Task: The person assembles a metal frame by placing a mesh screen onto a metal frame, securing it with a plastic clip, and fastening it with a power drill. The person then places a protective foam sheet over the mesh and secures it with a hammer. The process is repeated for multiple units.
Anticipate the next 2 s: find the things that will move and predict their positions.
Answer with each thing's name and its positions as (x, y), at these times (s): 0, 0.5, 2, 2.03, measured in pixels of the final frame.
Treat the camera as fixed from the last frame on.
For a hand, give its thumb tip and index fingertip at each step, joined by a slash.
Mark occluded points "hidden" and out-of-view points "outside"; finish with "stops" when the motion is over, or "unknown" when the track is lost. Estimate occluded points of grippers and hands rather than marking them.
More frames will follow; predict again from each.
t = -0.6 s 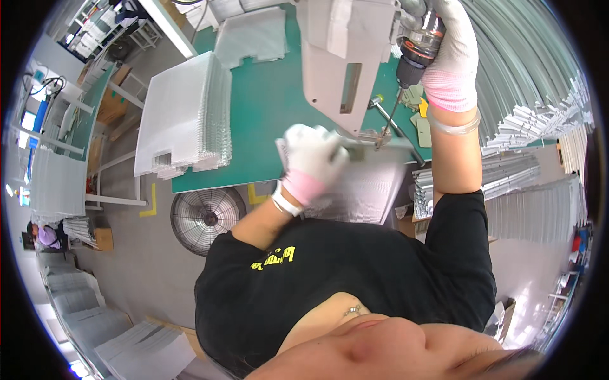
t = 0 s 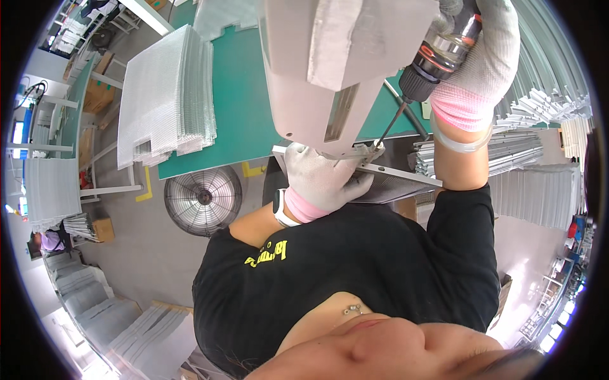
metal frame with mesh screen: (381, 186) (380, 186) (374, 155) (369, 164)
cordless power drill: (440, 55) (449, 75) hidden hidden
left hand: (365, 171)/(372, 148) (364, 172)/(370, 151) (374, 118)/(364, 79) (378, 121)/(371, 80)

